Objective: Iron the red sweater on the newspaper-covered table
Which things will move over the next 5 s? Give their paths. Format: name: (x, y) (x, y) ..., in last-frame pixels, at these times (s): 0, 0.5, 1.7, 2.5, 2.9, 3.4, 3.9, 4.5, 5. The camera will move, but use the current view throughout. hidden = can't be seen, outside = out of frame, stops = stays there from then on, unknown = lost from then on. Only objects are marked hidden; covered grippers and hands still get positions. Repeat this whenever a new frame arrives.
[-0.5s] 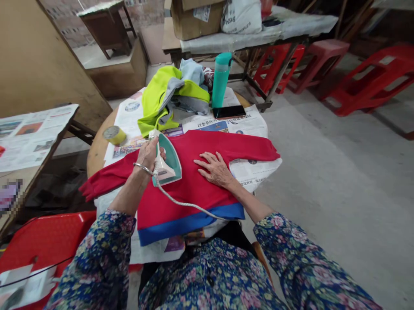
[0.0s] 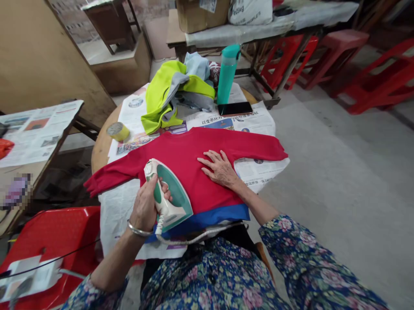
white and teal clothes iron: (167, 196) hidden (163, 200) (156, 165) (175, 201) (183, 188) (150, 171) (181, 161) (153, 173)

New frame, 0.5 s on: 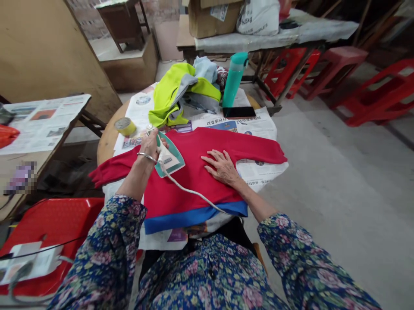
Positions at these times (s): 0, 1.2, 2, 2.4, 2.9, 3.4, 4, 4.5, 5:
white and teal clothes iron: hidden (168, 192) (162, 160) (179, 194) (188, 182) (156, 165) (186, 157) (159, 167) (164, 213)

